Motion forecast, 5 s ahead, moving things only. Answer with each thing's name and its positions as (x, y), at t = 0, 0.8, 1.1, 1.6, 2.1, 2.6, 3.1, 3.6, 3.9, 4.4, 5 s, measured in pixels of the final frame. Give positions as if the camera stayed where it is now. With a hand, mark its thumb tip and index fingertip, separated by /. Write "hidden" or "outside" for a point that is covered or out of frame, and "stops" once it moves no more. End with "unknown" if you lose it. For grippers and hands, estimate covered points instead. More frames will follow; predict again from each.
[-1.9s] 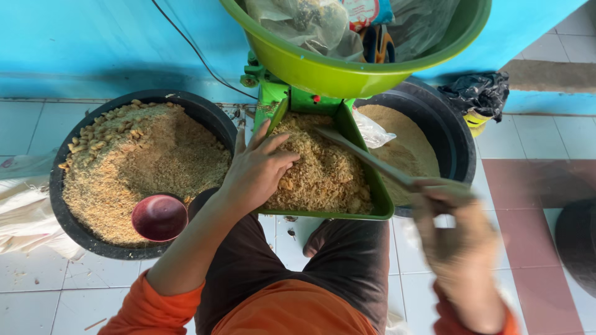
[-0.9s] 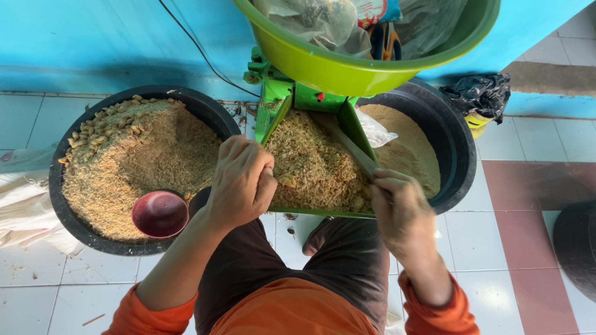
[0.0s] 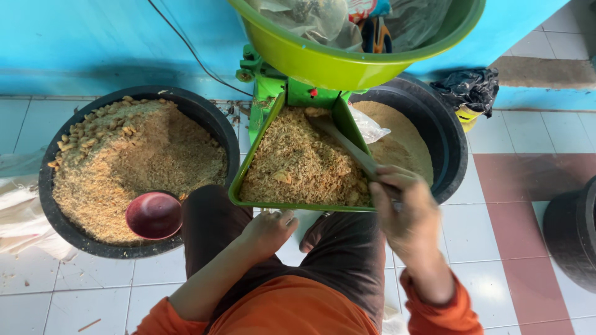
long wooden spatula: (356, 154) (344, 148) (340, 144) (346, 145) (359, 160) (380, 157) (397, 163) (347, 149) (337, 144) (350, 149) (367, 166)
left hand: (286, 229)/(289, 223) (290, 143)/(282, 130) (290, 150)/(280, 131) (292, 150)/(282, 131) (294, 153)/(283, 133) (293, 152)/(283, 133) (297, 168)/(285, 150) (293, 166)/(283, 153) stops
right hand: (375, 187)/(390, 181) (361, 181)/(374, 176) (354, 177)/(364, 171) (361, 180)/(369, 174) (385, 191)/(395, 186) (422, 197)/(434, 187) (439, 187)/(457, 177) (368, 185)/(377, 181) (355, 178)/(362, 172) (373, 179)/(380, 175) (396, 187)/(411, 183)

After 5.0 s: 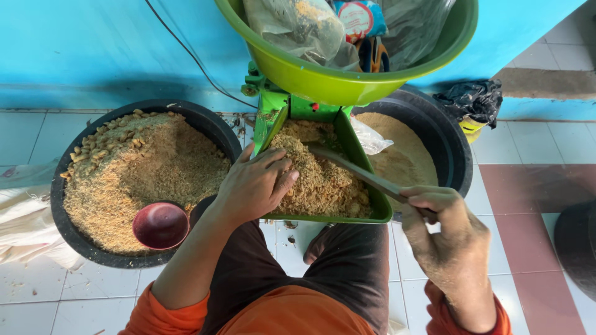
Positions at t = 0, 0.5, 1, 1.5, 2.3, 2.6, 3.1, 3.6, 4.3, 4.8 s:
long wooden spatula: (369, 178) (347, 167) (335, 162) (382, 185) (405, 180) (419, 181) (366, 175) (354, 165) (344, 169) (377, 193)
left hand: (294, 175)/(286, 165) (293, 175)/(285, 168) (294, 174)/(286, 164) (294, 175)/(287, 167) (296, 174)/(288, 166) (321, 138)/(297, 153) (296, 147)/(300, 148) (284, 152)/(300, 145) (291, 121)/(292, 120) (314, 122)/(315, 117)
right hand: (398, 199)/(413, 195) (361, 198)/(368, 193) (341, 194)/(348, 188) (414, 222)/(425, 217) (449, 212)/(480, 201) (465, 200)/(489, 190) (387, 200)/(400, 196) (374, 194)/(385, 190) (358, 196)/(370, 190) (399, 230)/(415, 226)

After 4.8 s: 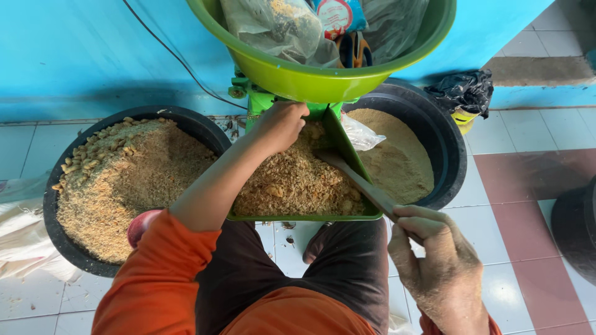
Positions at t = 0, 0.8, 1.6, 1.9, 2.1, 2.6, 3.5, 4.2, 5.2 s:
long wooden spatula: (369, 189) (340, 158) (335, 169) (333, 156) (353, 183) (338, 167) (404, 180) (348, 169) (384, 181)
left hand: (305, 121)/(305, 116) (291, 186)/(278, 158) (293, 184)/(280, 159) (294, 182)/(280, 159) (295, 184)/(281, 160) (294, 183)/(280, 160) (324, 191)/(318, 166) (295, 190)/(286, 165) (289, 183)/(281, 170)
right hand: (393, 225)/(408, 220) (355, 201)/(362, 195) (355, 205)/(360, 194) (352, 192)/(355, 183) (379, 228)/(384, 219) (358, 199)/(361, 190) (459, 203)/(485, 196) (363, 200)/(373, 196) (430, 203)/(441, 197)

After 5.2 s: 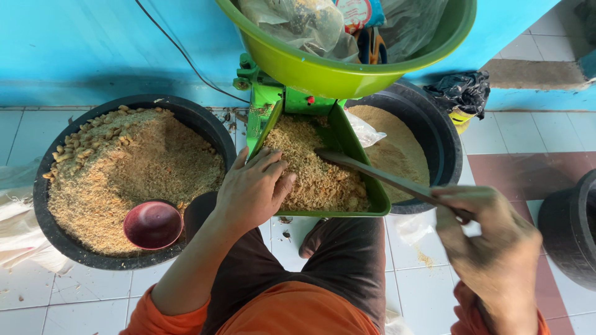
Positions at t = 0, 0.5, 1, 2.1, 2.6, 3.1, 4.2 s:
long wooden spatula: (389, 179) (333, 154) (373, 172) (350, 158) (335, 151) (351, 169) (406, 194)
left hand: (291, 178)/(282, 165) (282, 173)/(281, 165) (286, 193)/(280, 184) (294, 166)/(280, 150) (295, 167)/(281, 153) (294, 168)/(281, 154) (319, 186)/(299, 182)
right hand: (434, 201)/(445, 196) (346, 190)/(354, 186) (415, 219)/(429, 211) (369, 204)/(379, 199) (340, 187)/(343, 174) (370, 203)/(376, 196) (451, 235)/(464, 223)

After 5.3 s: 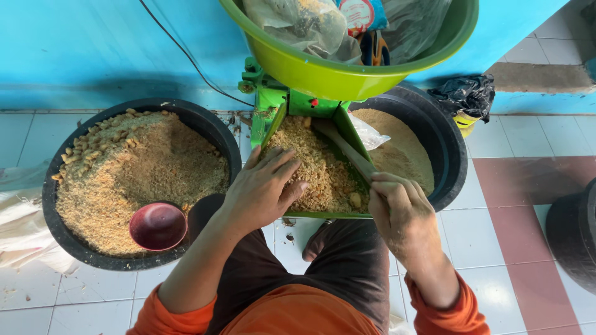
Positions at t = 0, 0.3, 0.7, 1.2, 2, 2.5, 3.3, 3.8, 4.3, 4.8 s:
long wooden spatula: (354, 156) (342, 152) (354, 168) (363, 162) (367, 176) (352, 162) (365, 168) (361, 174) (365, 175) (415, 201)
left hand: (304, 186)/(296, 161) (302, 185)/(294, 162) (302, 185)/(294, 165) (303, 173)/(298, 159) (303, 129)/(302, 127) (285, 174)/(281, 170) (271, 209)/(269, 198) (278, 187)/(279, 179) (285, 185)/(287, 184) (291, 246)/(293, 237)
right hand: (373, 196)/(380, 191) (353, 190)/(358, 182) (375, 207)/(380, 202) (391, 199)/(395, 193) (388, 216)/(397, 209) (370, 199)/(376, 194) (397, 207)/(408, 201) (385, 219)/(394, 211) (393, 214)/(404, 208) (450, 242)/(469, 232)

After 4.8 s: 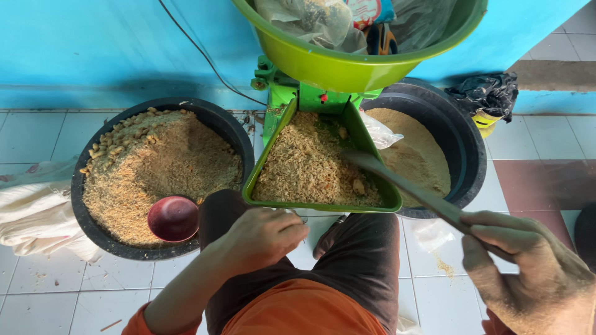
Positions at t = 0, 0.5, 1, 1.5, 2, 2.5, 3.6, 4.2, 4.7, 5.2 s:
long wooden spatula: (424, 196) (355, 151) (345, 153) (425, 183) (470, 209) (431, 214) (353, 157) (382, 170) (364, 168) (352, 158)
left hand: (300, 240)/(302, 232) (298, 144)/(297, 137) (292, 147)/(292, 140) (334, 206)/(334, 203) (325, 167)/(312, 164) (315, 188)/(311, 176) (314, 183)/(307, 166) stops
right hand: (460, 238)/(479, 228) (367, 187)/(373, 179) (363, 192)/(368, 185) (482, 232)/(497, 220) (540, 271)/(554, 266) (473, 262)/(491, 258) (368, 195)/(374, 190) (421, 218)/(430, 212) (389, 197)/(397, 190) (366, 195)/(372, 190)

